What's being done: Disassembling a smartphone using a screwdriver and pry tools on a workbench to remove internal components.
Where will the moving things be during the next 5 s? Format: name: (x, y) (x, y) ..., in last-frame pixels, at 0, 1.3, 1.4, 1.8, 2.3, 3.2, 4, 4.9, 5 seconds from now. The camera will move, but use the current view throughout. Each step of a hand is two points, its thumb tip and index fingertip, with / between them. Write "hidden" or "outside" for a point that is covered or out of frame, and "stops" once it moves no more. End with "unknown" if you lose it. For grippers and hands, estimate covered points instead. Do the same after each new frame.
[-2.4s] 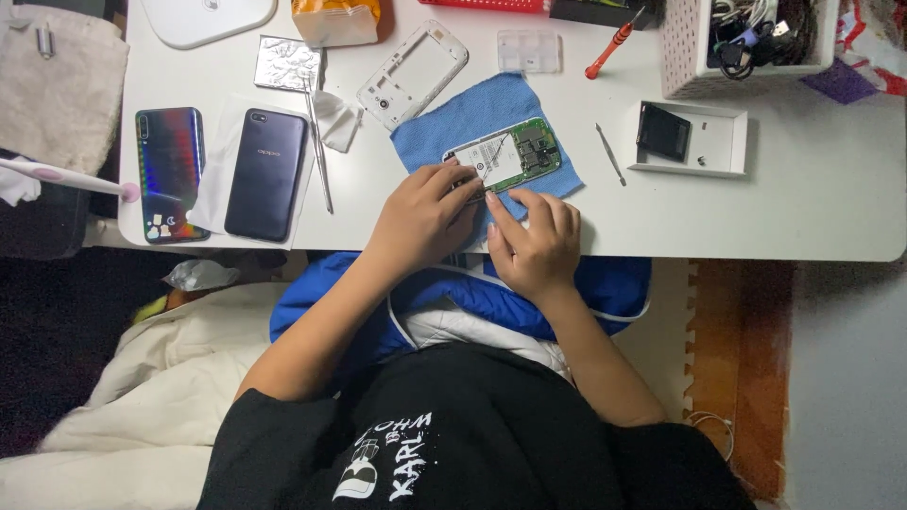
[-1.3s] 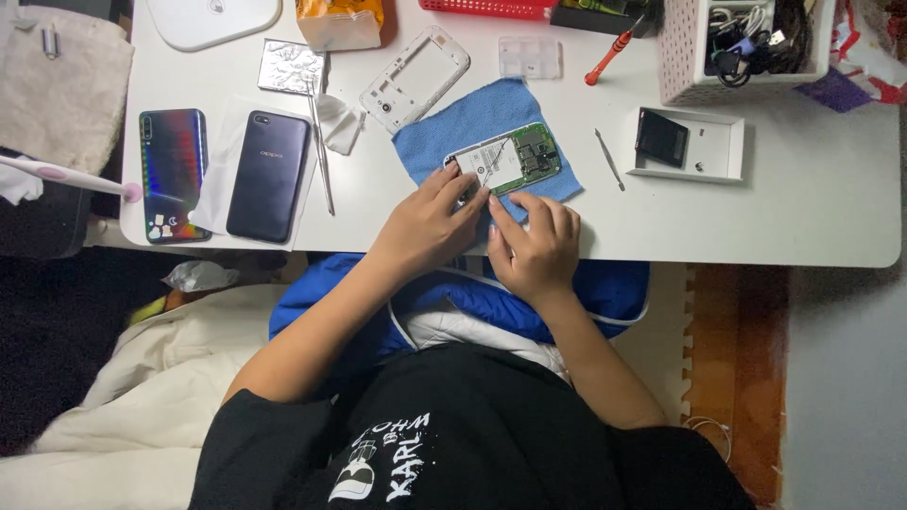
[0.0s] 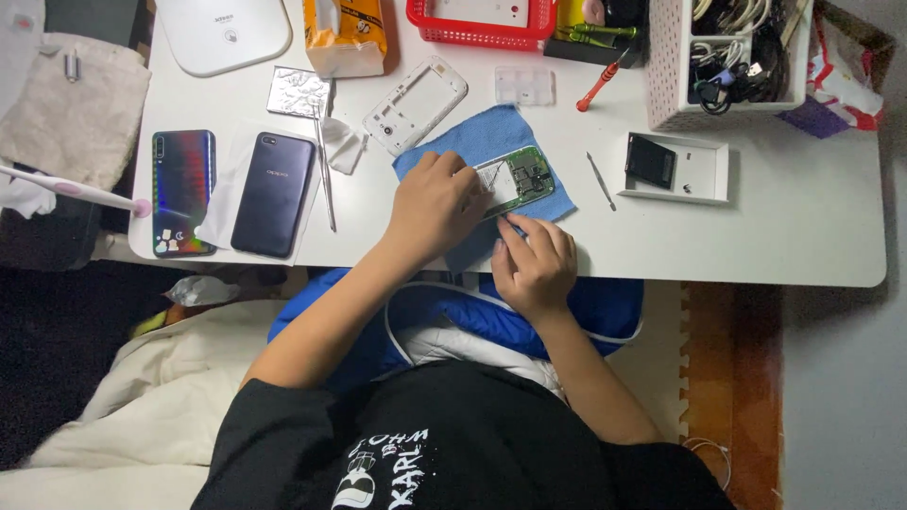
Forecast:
black phone battery: (651, 162) (651, 162) (651, 162) (651, 162) (651, 162) (666, 161) (483, 179) (478, 184) (476, 185)
opened smartphone with green circuit board: (499, 186) (501, 187) (502, 186) (500, 187) (482, 194) (484, 194) (470, 190) stops
left hand: (477, 198)/(471, 190) (464, 180)/(468, 167) (482, 194)/(475, 165) (483, 221)/(467, 170) (470, 228)/(445, 181) (479, 230)/(474, 177) (457, 201)/(456, 194) (452, 206)/(449, 186) (458, 211)/(454, 187)
right hand: (501, 240)/(498, 222) (504, 242)/(499, 225) (505, 242)/(500, 225) (505, 242)/(500, 227) (506, 239)/(501, 222) (703, 161)/(695, 155) (523, 169)/(513, 162) (514, 176)/(509, 165) (510, 178)/(506, 169)

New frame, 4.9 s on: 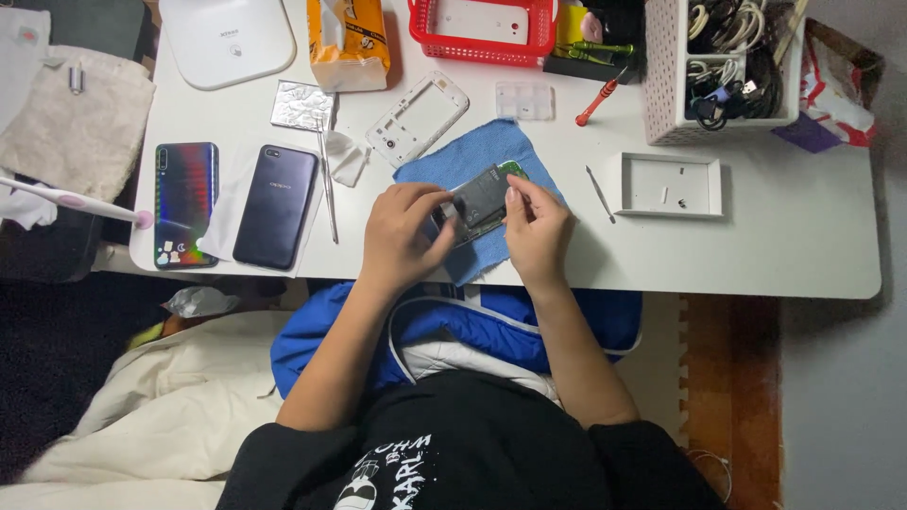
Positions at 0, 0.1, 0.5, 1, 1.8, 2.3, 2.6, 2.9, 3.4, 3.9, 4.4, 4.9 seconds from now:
black phone battery: (480, 195) (478, 197) (473, 203) (470, 206) (472, 204) (463, 212) (467, 210) (465, 210) (488, 200) (495, 194) (477, 198) (472, 203)
right hand: (516, 188)/(511, 177) (512, 190)/(508, 181) (497, 201)/(497, 196) (484, 207)/(485, 200) (494, 207)/(489, 197) (480, 222)/(472, 198) (488, 217)/(477, 194) (481, 218)/(465, 198) (510, 202)/(502, 200) (511, 197)/(517, 201) (498, 198)/(500, 202) (492, 211)/(488, 206)

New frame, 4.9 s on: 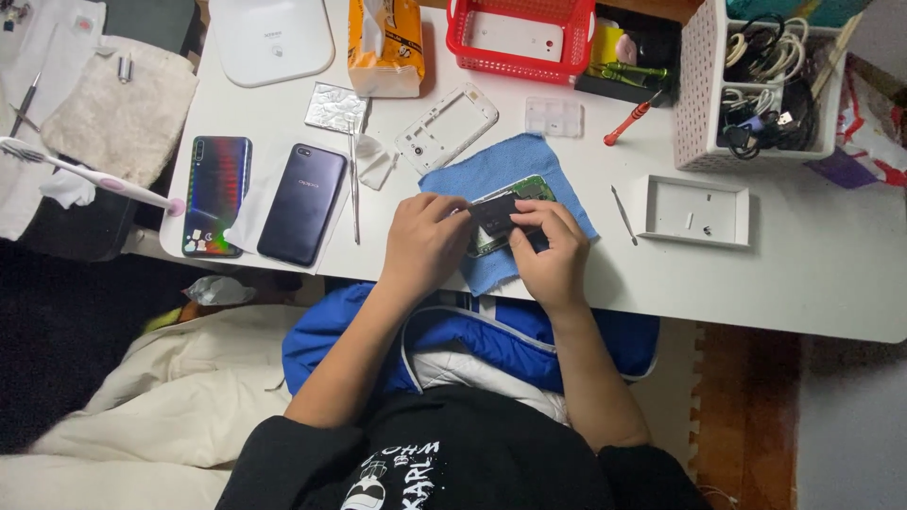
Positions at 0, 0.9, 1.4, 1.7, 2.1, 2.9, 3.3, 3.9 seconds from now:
left hand: (467, 222)/(472, 218) (465, 237)/(465, 206) (480, 243)/(473, 216) (480, 244)/(473, 216) (479, 244)/(475, 220) (484, 244)/(468, 206) (467, 243)/(406, 164) (443, 254)/(415, 209)
right hand: (515, 225)/(512, 220) (514, 229)/(498, 229) (519, 226)/(507, 226) (517, 227)/(503, 225) (509, 230)/(496, 222) (502, 252)/(498, 221) stops

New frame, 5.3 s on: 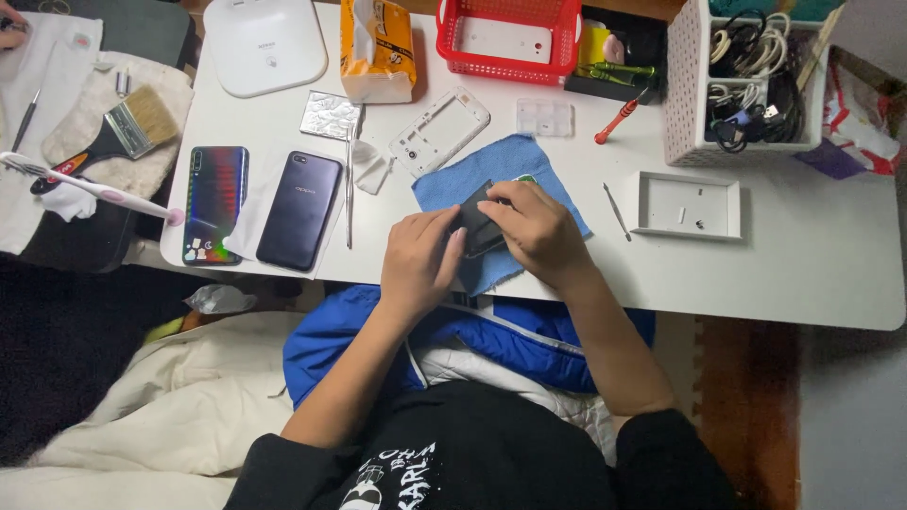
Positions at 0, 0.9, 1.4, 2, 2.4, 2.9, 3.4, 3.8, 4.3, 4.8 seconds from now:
black phone battery: (479, 217) (482, 226) (482, 223) (484, 219) (485, 219) (494, 234) (739, 214) (719, 195) (673, 196) (656, 195)
left hand: (463, 233)/(458, 206) (477, 249)/(459, 210) (478, 250)/(462, 213) (482, 253)/(463, 211) (480, 248)/(460, 208) (470, 250)/(478, 220) (485, 267)/(473, 213) (483, 268)/(474, 206) (483, 266)/(474, 206) (481, 259)/(468, 209)
right hand: (498, 204)/(483, 208) (488, 206)/(481, 199) (490, 218)/(486, 200) (489, 237)/(480, 205) (494, 241)/(482, 207) (502, 237)/(506, 197) (748, 219)/(777, 217) (733, 194)/(757, 170) (712, 198)/(716, 170) (687, 198)/(694, 180)

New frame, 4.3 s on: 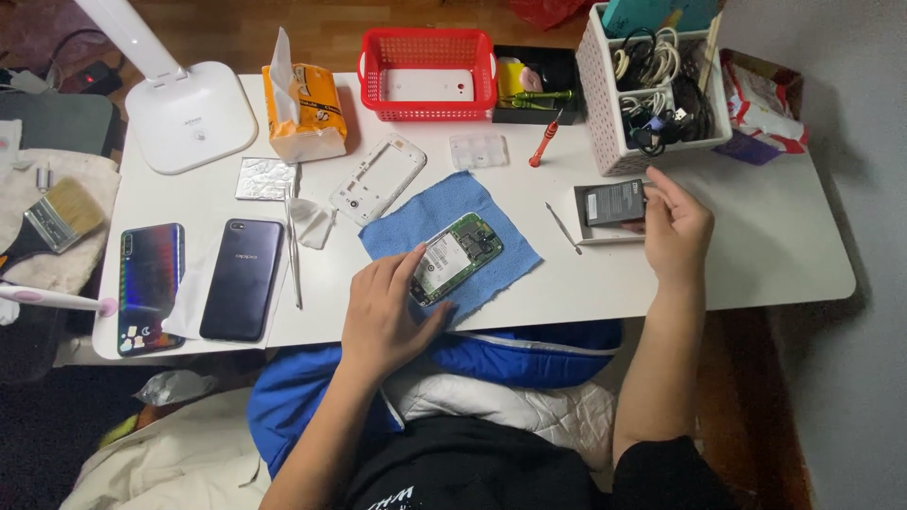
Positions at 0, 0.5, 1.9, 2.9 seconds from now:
black phone battery: (615, 203) (598, 204) (596, 209) (587, 218)
left hand: (443, 302)/(421, 243) (440, 295)/(417, 248) (434, 297)/(414, 268) (368, 200)/(356, 172)
right hand: (650, 199)/(647, 173) (627, 202)/(630, 185) (634, 211)/(626, 205) (591, 226)/(579, 228)

